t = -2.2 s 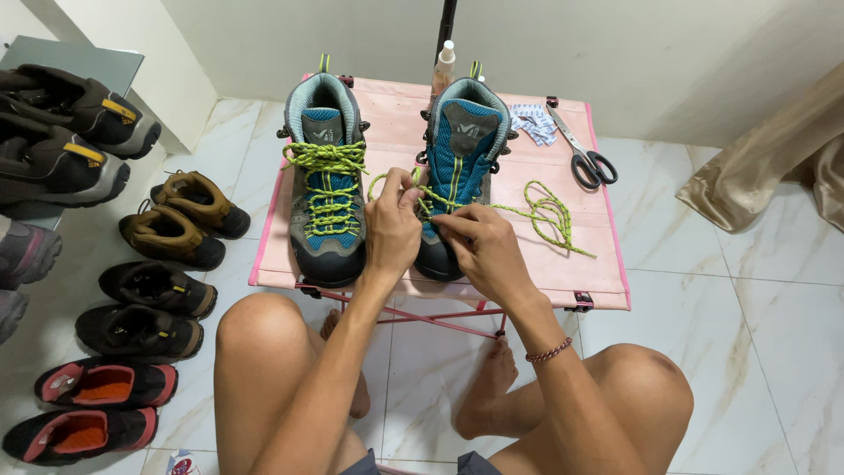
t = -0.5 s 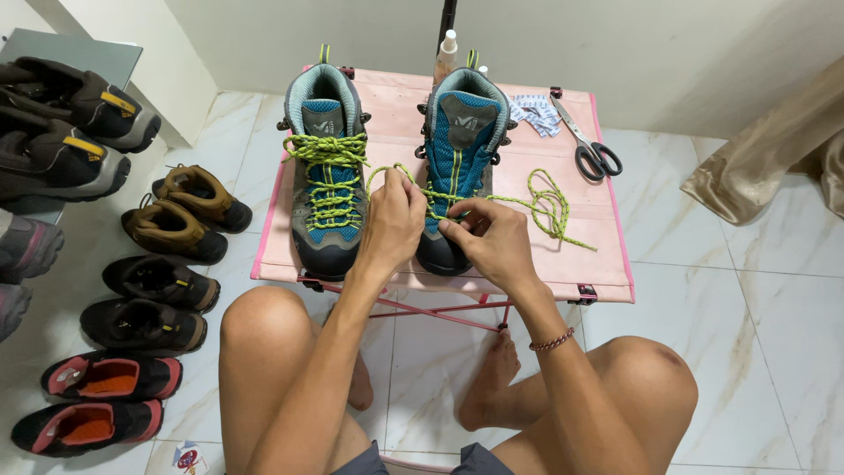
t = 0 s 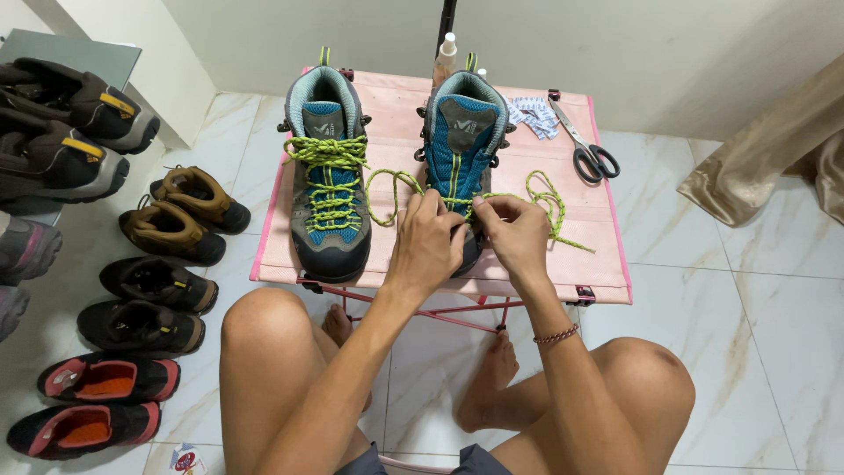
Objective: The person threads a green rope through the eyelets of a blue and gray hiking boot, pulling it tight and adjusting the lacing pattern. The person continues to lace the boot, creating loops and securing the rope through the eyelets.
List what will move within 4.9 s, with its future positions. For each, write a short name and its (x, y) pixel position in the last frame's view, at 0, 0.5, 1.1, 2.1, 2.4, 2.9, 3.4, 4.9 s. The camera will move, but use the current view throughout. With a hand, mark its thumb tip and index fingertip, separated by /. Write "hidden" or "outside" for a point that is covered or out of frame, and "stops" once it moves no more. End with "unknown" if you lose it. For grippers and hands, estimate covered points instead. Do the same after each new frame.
green patterned bootlace: (468, 201) (466, 202) (470, 202) (493, 185) (502, 175) (512, 200) (488, 188) (461, 159)
left hand: (465, 229)/(460, 225) (448, 207)/(445, 212) (436, 193)/(428, 194) (492, 218)/(482, 213) (459, 174)/(459, 199) (425, 158)/(438, 169) (494, 184)/(501, 189) (376, 142)/(375, 166)
right hand: (478, 201)/(482, 203) (473, 203)/(477, 204) (493, 187)/(489, 196) (530, 156)/(511, 156) (588, 145)/(567, 148) (609, 122)/(585, 133) (554, 127)/(530, 135) (601, 149)/(583, 145)

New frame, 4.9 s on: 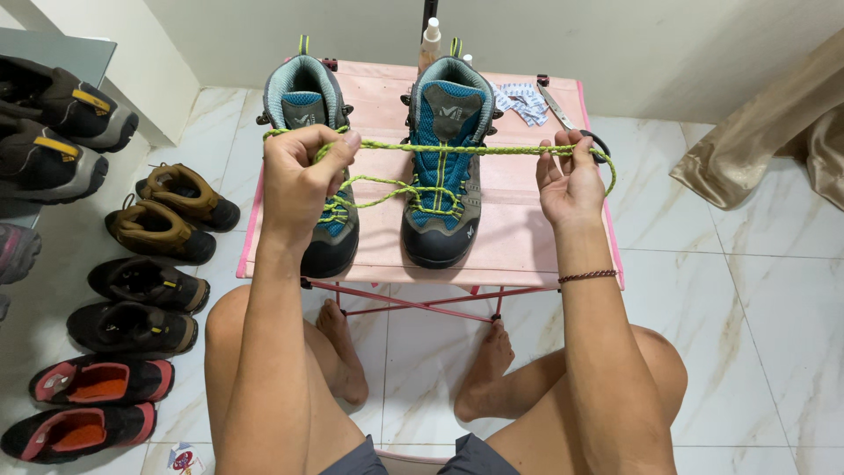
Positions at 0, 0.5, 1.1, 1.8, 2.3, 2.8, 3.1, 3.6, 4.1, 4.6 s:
green patterned bootlace: (448, 150) (441, 153) (439, 160) (438, 157) (450, 162) (442, 169) stops
left hand: (357, 134)/(357, 159) (335, 125)/(339, 150) (305, 117)/(321, 131) (370, 114)/(361, 77) (386, 150)/(375, 117) (419, 206)/(409, 212) (418, 195)/(419, 195) (412, 191)/(408, 198) (439, 216)/(439, 215) (403, 195)/(403, 206)
right hand: (591, 136)/(573, 133) (583, 144)/(567, 142) (578, 144)/(560, 141) (530, 154)/(528, 153) (438, 197)/(441, 178) (466, 188)/(467, 189) (461, 199)/(465, 190) (461, 197)/(463, 192) (456, 197)/(459, 193) (455, 207)/(451, 195)

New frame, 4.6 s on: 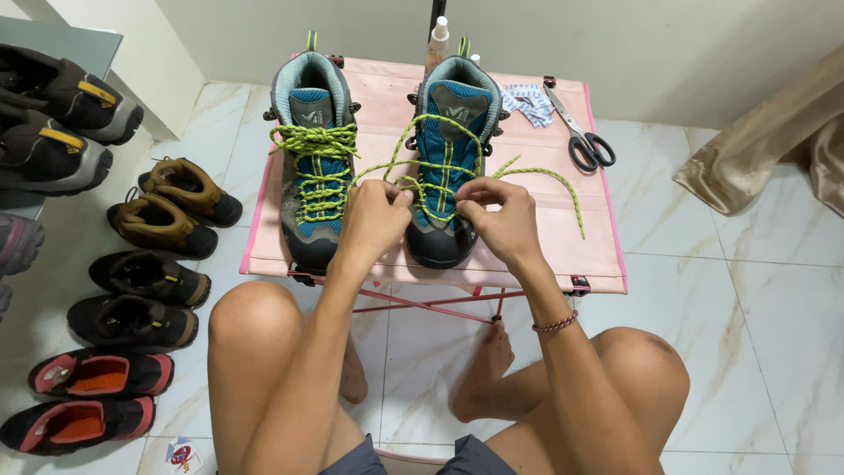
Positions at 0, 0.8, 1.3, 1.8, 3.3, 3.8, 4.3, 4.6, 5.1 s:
green patterned bootlace: (447, 169) (441, 166) (447, 170) (441, 170) (466, 160) (472, 173) (482, 173) (466, 186) (478, 192)
left hand: (407, 192)/(407, 203) (392, 174)/(396, 183) (442, 211)/(441, 207) (433, 204)/(431, 214) (468, 175)/(470, 165) (460, 186)/(468, 188) (429, 173)/(435, 192) (388, 151)/(390, 178) (467, 187)/(469, 183)
right hand: (459, 205)/(456, 193) (433, 216)/(426, 207) (447, 199)/(451, 188) (454, 196)/(459, 193) (461, 191)/(451, 179) (472, 172)/(452, 187) (559, 144)/(553, 164) (582, 154)/(574, 168) (523, 150)/(502, 164)

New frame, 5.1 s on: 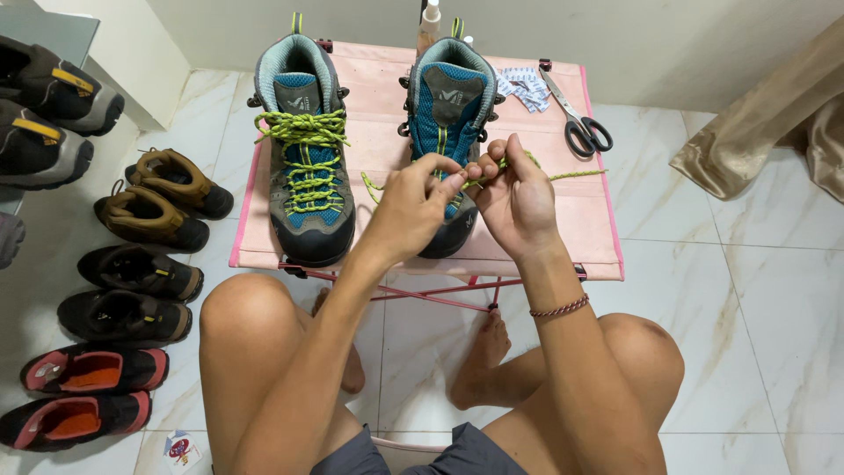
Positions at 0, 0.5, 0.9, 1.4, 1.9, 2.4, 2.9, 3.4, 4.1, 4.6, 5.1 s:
green patterned bootlace: (472, 181) (433, 153) (431, 152) (426, 155) (411, 156) (411, 157) (408, 155) (442, 159) (441, 169) stops
left hand: (461, 175)/(463, 171) (375, 142)/(381, 132) (355, 140)/(363, 129) (335, 140)/(341, 126) (299, 118)/(286, 122) (292, 113)/(282, 122) (301, 117)/(288, 125) (414, 126)/(395, 101) (373, 162)/(349, 100) (428, 188)/(406, 190) (434, 199)/(433, 206)
right hand: (518, 136)/(497, 151) (535, 129)/(518, 122) (547, 129)/(540, 119) (553, 132)/(537, 126) (575, 137)/(560, 134) (566, 141)/(551, 139) (561, 139)/(546, 138) (492, 174)/(486, 169) (601, 133)/(570, 136) (454, 203)/(461, 215) (455, 194)/(456, 196)

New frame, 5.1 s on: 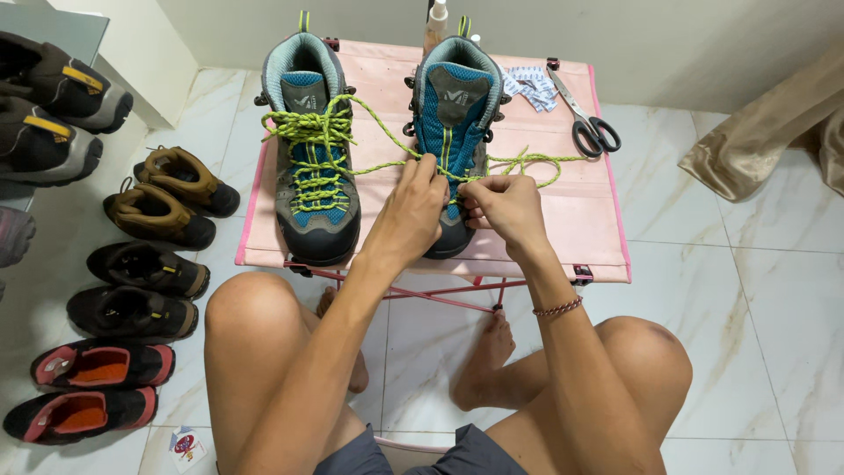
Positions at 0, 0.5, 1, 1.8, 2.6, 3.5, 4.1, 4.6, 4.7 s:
green patterned bootlace: (446, 172) (443, 169) (444, 166) (446, 169) (438, 160) (451, 135) (479, 137) (483, 150) (487, 153)
left hand: (440, 196)/(440, 203) (432, 178)/(414, 181) (403, 161)/(397, 166) (434, 192)/(432, 199) (405, 164)/(404, 172) (409, 62)/(435, 77) outside/(432, 2) (407, 10)/(423, 25) (402, 18)/(421, 32)
right hand: (461, 192)/(462, 194) (461, 189)/(463, 191) (459, 186)/(464, 192) (463, 190)/(464, 189) (464, 183)/(469, 186) (462, 154)/(458, 189) (516, 181)/(542, 219) (519, 201)/(555, 226) (541, 204)/(571, 236)

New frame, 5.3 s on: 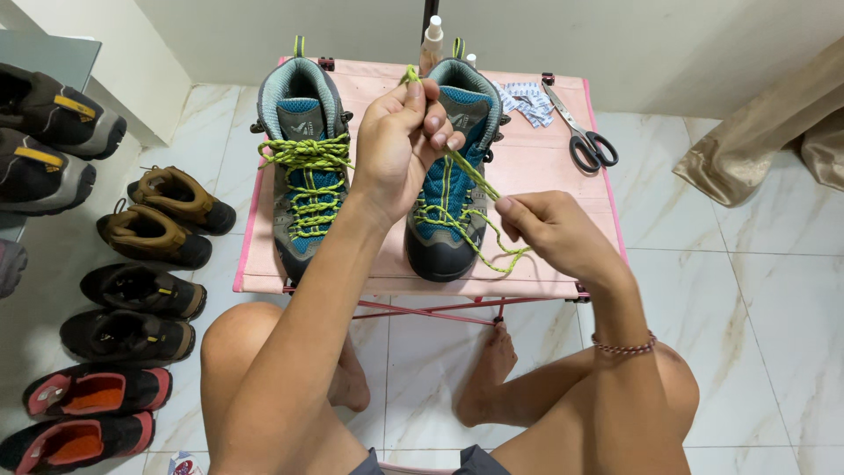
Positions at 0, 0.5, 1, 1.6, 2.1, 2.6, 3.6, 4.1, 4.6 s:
green patterned bootlace: (477, 185) (477, 191) (480, 168) (491, 169) (546, 204) (559, 187) (452, 191) (460, 200) (463, 191)
left hand: (414, 79)/(437, 89) (423, 104)/(435, 107) (378, 72)/(373, 65) (415, 95)/(413, 88) (444, 229)/(452, 203) (426, 127)/(423, 153) (287, 57)/(310, 39) (340, 85)/(349, 77) (384, 104)/(389, 107)
right hand: (499, 200)/(510, 242) (529, 235)/(538, 269) (531, 197)/(536, 235) (560, 198)/(553, 217) (683, 130)/(666, 132) (717, 131)/(687, 124) (602, 169)/(581, 181) (579, 195)/(572, 196) (484, 191)/(485, 199)

